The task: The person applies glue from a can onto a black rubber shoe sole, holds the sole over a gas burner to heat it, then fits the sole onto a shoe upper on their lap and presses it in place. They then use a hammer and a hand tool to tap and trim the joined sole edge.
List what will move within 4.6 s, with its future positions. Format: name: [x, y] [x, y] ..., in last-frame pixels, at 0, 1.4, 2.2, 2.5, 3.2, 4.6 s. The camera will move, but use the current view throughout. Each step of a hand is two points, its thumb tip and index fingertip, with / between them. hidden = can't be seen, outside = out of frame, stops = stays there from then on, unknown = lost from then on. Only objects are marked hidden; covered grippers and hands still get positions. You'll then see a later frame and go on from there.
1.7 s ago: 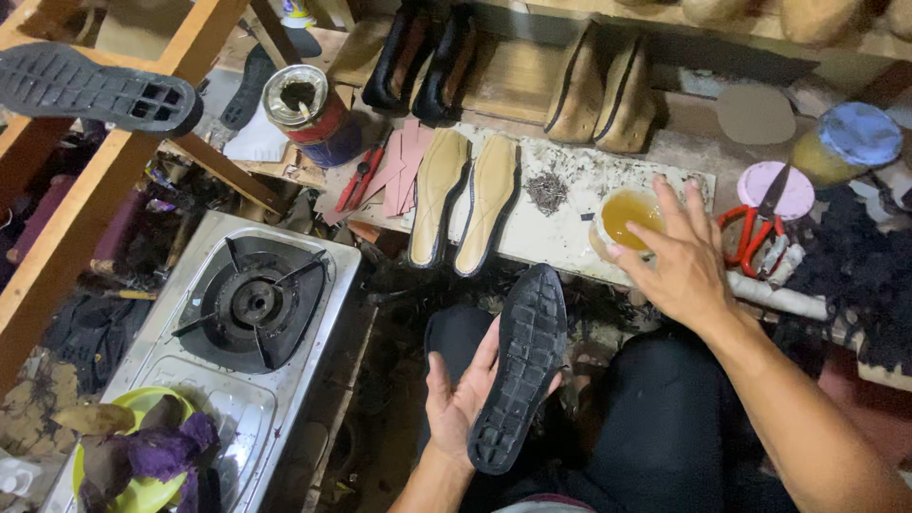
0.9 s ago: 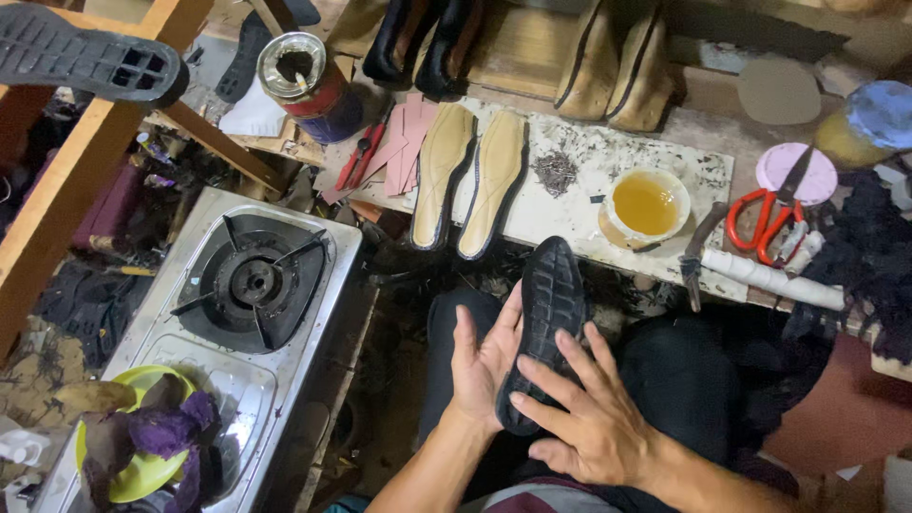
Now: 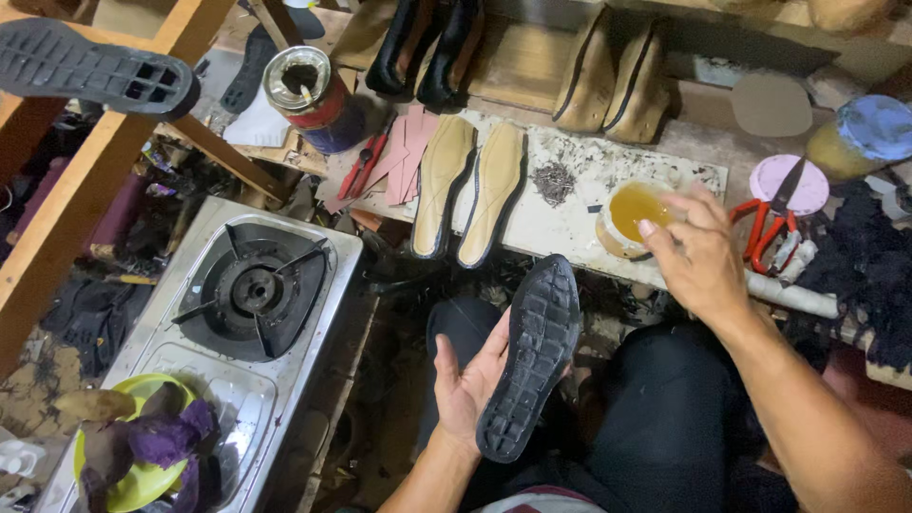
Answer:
black rubber shoe sole: [532, 356] [525, 315] [227, 136] [220, 95] [67, 157] [67, 157]
left hand: [431, 333]/[528, 303] [443, 284]/[508, 253] [51, 180]/[51, 155] [161, 124]/[69, 97] [21, 259]/outside [505, 389]/[502, 359]
right hand: [641, 236]/[646, 247] [562, 425]/[552, 391] [550, 391]/[549, 367] [545, 395]/[546, 364] [578, 381]/[577, 351] [709, 206]/[740, 137]

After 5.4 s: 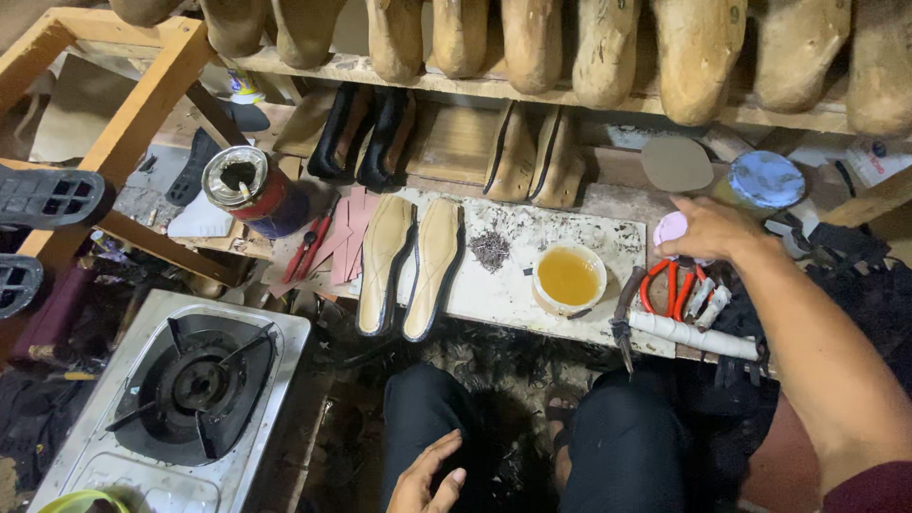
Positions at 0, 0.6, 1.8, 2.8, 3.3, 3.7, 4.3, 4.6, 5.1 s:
pink plastic lid: [685, 231] [696, 156] [564, 273] [570, 272] [570, 273] [574, 270] [570, 265] [567, 264] [645, 170]
plastic tub of yellow glue: [569, 279] [569, 279] [569, 279] [569, 279] [566, 294] [570, 288] [567, 281] [564, 280] [642, 187]
left hand: [468, 459]/[465, 428] [475, 462]/[473, 433] [505, 458]/[506, 429] [496, 472]/[497, 445] [486, 479]/[489, 450] [500, 467]/[503, 437] [486, 460]/[488, 431] [483, 457]/[486, 427] [484, 449]/[489, 420]
right hand: [637, 255]/[658, 180] [660, 146]/[716, 96] [554, 299]/[549, 239] [552, 308]/[538, 279] [552, 313]/[570, 276] [562, 309]/[585, 270] [545, 292]/[569, 241] [544, 294]/[568, 242] [602, 177]/[648, 133]

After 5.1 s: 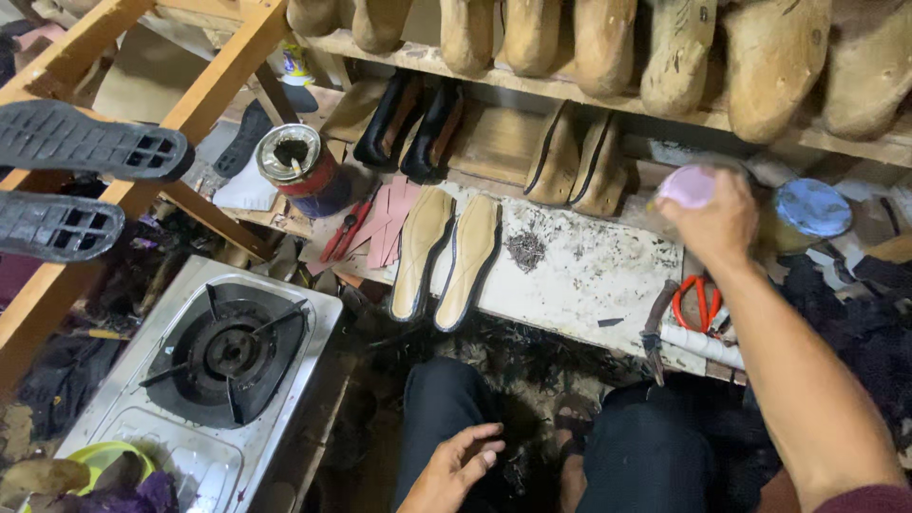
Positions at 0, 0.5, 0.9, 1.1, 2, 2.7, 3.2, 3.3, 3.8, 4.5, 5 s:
pink plastic lid: [691, 187] [703, 188] [708, 199] stops
left hand: [499, 447]/[505, 420] [500, 432]/[510, 410] [471, 409]/[486, 385] [431, 363]/[456, 318] [519, 424]/[514, 339] [589, 454]/[574, 368] [603, 466]/[593, 456] [579, 429]/[586, 465] [532, 428]/[566, 476] [550, 445]/[575, 434] [512, 413]/[525, 422]
right hand: [646, 190]/[697, 151] [656, 202]/[688, 173] [624, 309]/[590, 290] [587, 411]/[516, 403] [515, 432]/[512, 359] [723, 470]/[617, 359] [657, 480]/[578, 433] [633, 505]/[561, 432] outside/[552, 419] outside/[541, 428] [500, 486]/[521, 414]

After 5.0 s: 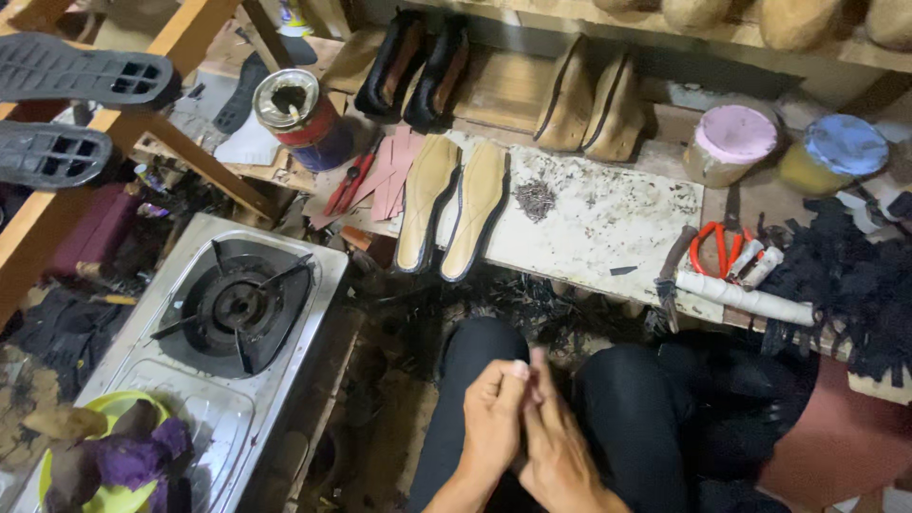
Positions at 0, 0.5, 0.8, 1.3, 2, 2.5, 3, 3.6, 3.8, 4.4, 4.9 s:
wooden shoe last with insole: [616, 111] [616, 111] [616, 111] [617, 110] [541, 394] [511, 392] [524, 385] [559, 398] stops
black shoe upper: hidden hidden hidden hidden hidden hidden hidden hidden hidden [569, 487] [437, 459]
left hand: [521, 364]/[535, 374] [510, 361]/[520, 365] [522, 363]/[517, 372] [532, 361]/[525, 370] [444, 341]/[465, 341] [438, 343]/[443, 339] [460, 337]/[446, 315] [511, 464]/[520, 449] outside outside outside/[430, 508]
right hand: [509, 437]/[530, 366] [593, 319]/[598, 330] [621, 157]/[630, 155] [618, 100]/[616, 120] [582, 439]/[589, 411] [740, 497]/[731, 510] outside outside outside outside [716, 489]/[726, 471]

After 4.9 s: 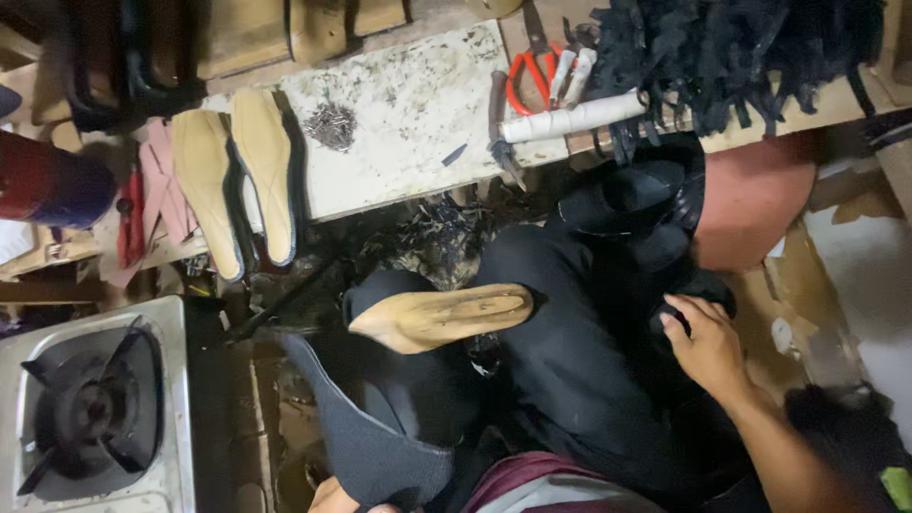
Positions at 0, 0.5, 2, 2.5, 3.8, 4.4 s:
wooden shoe last with insole: [442, 316] [442, 316] [455, 308] [451, 309] [474, 372] [461, 373]
black shoe upper: [373, 435] [481, 376] [439, 314] [437, 314] [460, 358] [453, 363]
left hand: outside/[387, 482] [512, 440]/[515, 456] [367, 310]/[364, 313] [362, 312]/[358, 321] [367, 392]/[367, 395] [359, 384]/[362, 389]
right hand: [651, 303]/[654, 282] [543, 470]/[526, 458] [538, 315]/[538, 276] [532, 316]/[533, 278] [550, 364]/[547, 325] [550, 401]/[528, 361]

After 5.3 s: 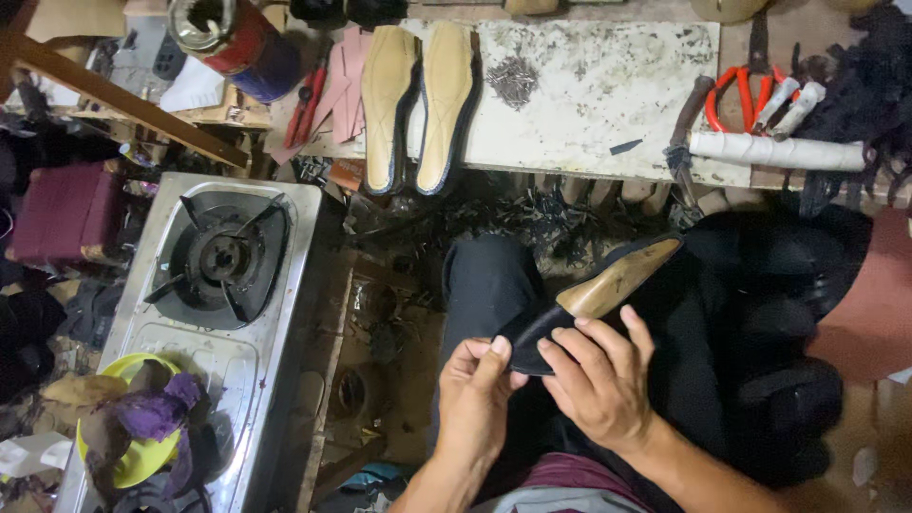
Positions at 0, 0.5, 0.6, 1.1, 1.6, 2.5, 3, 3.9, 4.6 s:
wooden shoe last with insole: [596, 299] [567, 380] [567, 383] [559, 376] [544, 374] [577, 374] [590, 385] [624, 406] [591, 386]
black shoe upper: [570, 316] [567, 368] [566, 373] [561, 368] [547, 366] [583, 366] [595, 379] [628, 397] [595, 373]
pincers with white-wrapped handles: [788, 107] [788, 107] [788, 107] [788, 107] [807, 97] [713, 281] [685, 382] [704, 406] [647, 382]
left hand: [497, 343]/[497, 350] [563, 334]/[567, 302] [563, 337]/[565, 308] [553, 326]/[556, 306] [529, 318]/[534, 308] [580, 328]/[581, 311] [602, 350]/[599, 322] [642, 402]/[645, 363] [596, 341]/[618, 309]
right hand: [541, 365]/[542, 339] [574, 352]/[580, 330] [569, 351]/[574, 335] [583, 342]/[572, 318] [740, 98]/[810, 91] [716, 309]/[715, 312] [682, 423]/[645, 375] [698, 429]/[736, 457] [638, 392]/[643, 380]

